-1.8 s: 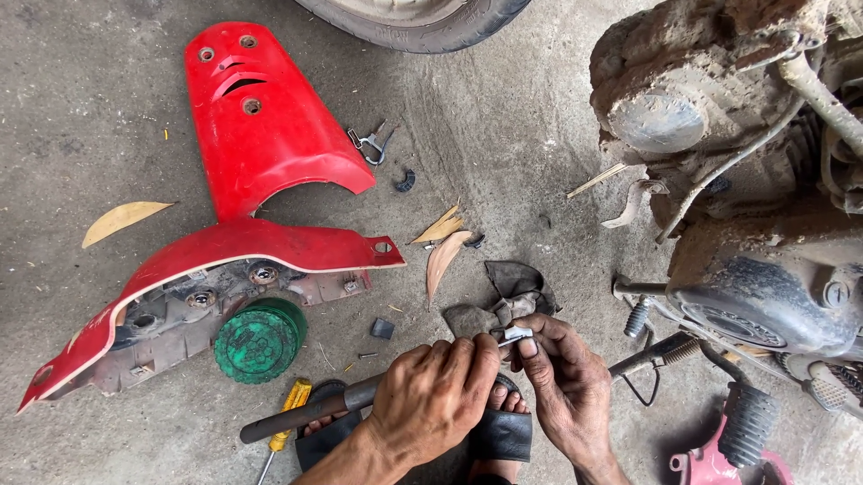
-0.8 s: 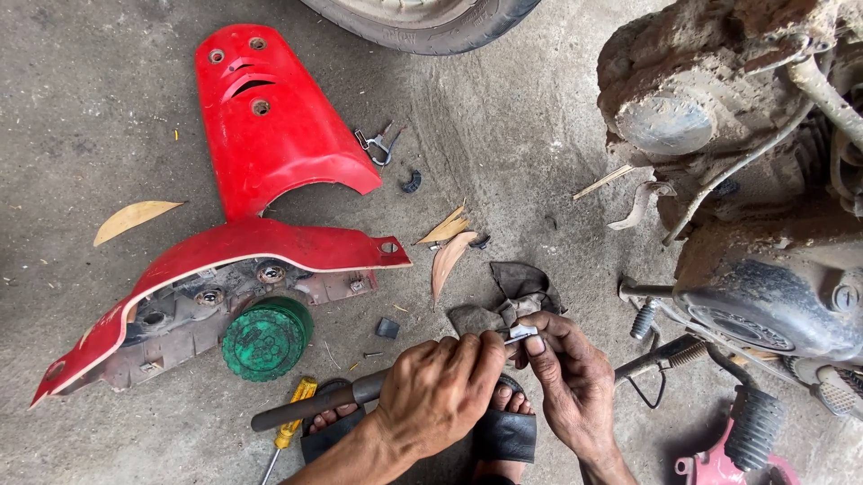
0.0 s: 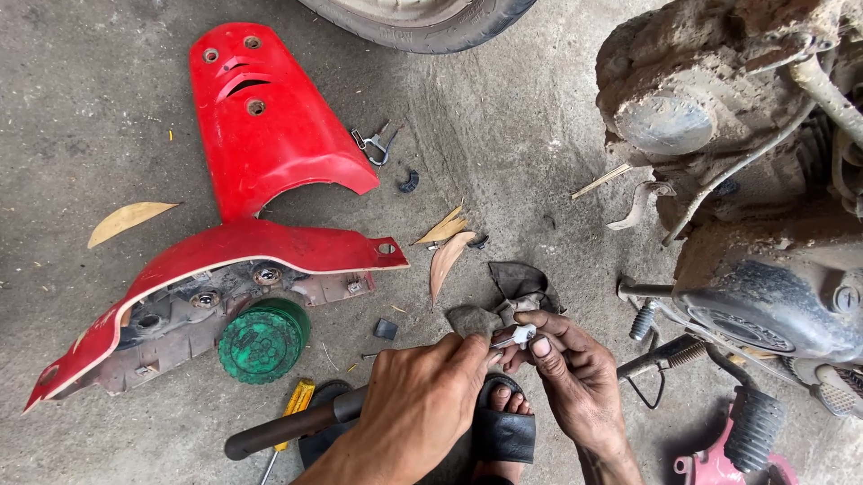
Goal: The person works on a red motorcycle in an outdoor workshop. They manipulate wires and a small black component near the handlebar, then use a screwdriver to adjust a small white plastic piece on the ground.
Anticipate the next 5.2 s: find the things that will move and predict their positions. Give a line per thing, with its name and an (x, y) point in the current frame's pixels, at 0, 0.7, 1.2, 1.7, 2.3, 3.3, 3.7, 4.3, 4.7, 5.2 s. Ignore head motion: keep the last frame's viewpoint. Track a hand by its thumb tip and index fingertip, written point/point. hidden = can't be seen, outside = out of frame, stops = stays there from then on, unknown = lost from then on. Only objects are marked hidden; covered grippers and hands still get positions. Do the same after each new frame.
small white plastic piece: (523, 334) (520, 335) (511, 345) (498, 347) (508, 356) (509, 362) (507, 365) (505, 375) (510, 383) (511, 368)
knife with dark wooden handle: (353, 403) (359, 415) (346, 387) (364, 373) (398, 355) (400, 369) (385, 342) (387, 349) (390, 355) (389, 367)
left hand: (485, 363)/(479, 359) (495, 368)/(482, 342) (473, 376)/(485, 346) (474, 372)/(489, 333) (490, 354)/(501, 341) (486, 374)/(503, 357) (466, 368)/(507, 353) (483, 377)/(496, 369) (483, 403)/(500, 385) (478, 399)/(505, 366)
right hand: (533, 347)/(518, 318) (530, 349)/(526, 324) (523, 355)/(513, 339) (512, 355)/(499, 334) (506, 369)/(497, 343) (515, 370)/(500, 346) (520, 373)/(497, 350) (518, 383)/(491, 364) (520, 395)/(492, 372) (519, 381)/(497, 352)

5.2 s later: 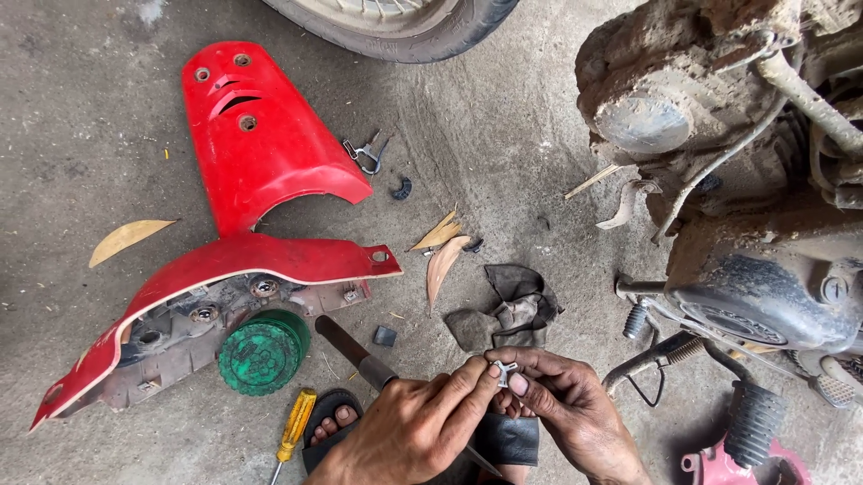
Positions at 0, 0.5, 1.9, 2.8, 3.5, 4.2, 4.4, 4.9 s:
small white plastic piece: (504, 372) (503, 371) (503, 372) (513, 383) (499, 365) (519, 353) (519, 351) (518, 359)
knife with dark wooden handle: (382, 376) hidden (435, 399) hidden (428, 380) (376, 423) (377, 423) (377, 412)
left hand: (470, 404)/(496, 370) (490, 380)/(491, 362) (490, 378)/(497, 362) (495, 386)/(496, 382) (485, 371)/(487, 359) (492, 378)/(499, 355) (492, 382)/(499, 351) (494, 377)/(506, 360)
right hand: (513, 384)/(491, 356) (504, 394)/(496, 367) (504, 393)/(499, 364) (507, 393)/(511, 380) (500, 395)/(501, 359) (522, 373)/(528, 348) (521, 371)/(528, 348) (518, 378)/(518, 358)

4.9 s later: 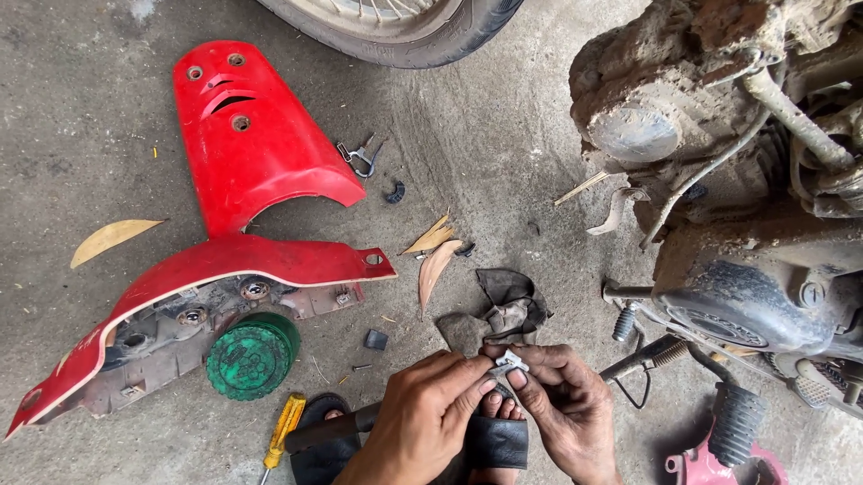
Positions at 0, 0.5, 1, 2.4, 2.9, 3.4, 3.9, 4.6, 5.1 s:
small white plastic piece: (511, 362) (510, 362) (503, 360) (489, 360) (493, 374) (494, 371) (498, 352) (509, 357) (499, 369)
knife with dark wooden handle: (372, 416) (380, 418) (377, 408) hidden (395, 385) (380, 406) (374, 422) (366, 446) (372, 420)
left hand: (489, 380)/(500, 363) (497, 381)/(500, 376) (493, 374)/(489, 359) (478, 374)/(480, 361) (482, 379)/(478, 385) (483, 391)/(476, 382) (453, 378)/(467, 345) (488, 387)/(496, 384) (491, 384)/(474, 405)
right hand: (511, 381)/(512, 361) (516, 379)/(517, 365) (510, 379)/(509, 362) (496, 391)/(497, 358) (502, 389)/(497, 370) (497, 385)/(488, 361) (509, 368)/(499, 337) (517, 374)/(522, 352) (503, 389)/(507, 361)

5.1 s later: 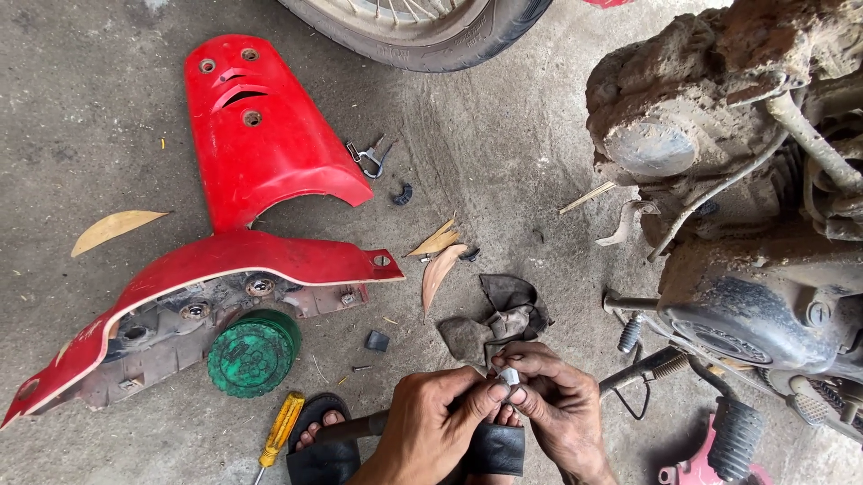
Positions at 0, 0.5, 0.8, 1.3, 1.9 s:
small white plastic piece: (508, 376) (511, 385) (506, 391) (505, 393) (473, 359)
knife with dark wooden handle: (380, 422) (386, 407) (397, 413) (392, 410) (432, 414)
left hand: (502, 391)/(482, 411) (502, 392)/(475, 418) (498, 401)/(496, 430) (489, 400)/(485, 426) (430, 403)/(443, 444)
right hand: (510, 396)/(515, 368) (517, 403)/(504, 377) (511, 409)/(496, 385) (518, 411)/(504, 382) (477, 382)/(477, 353)

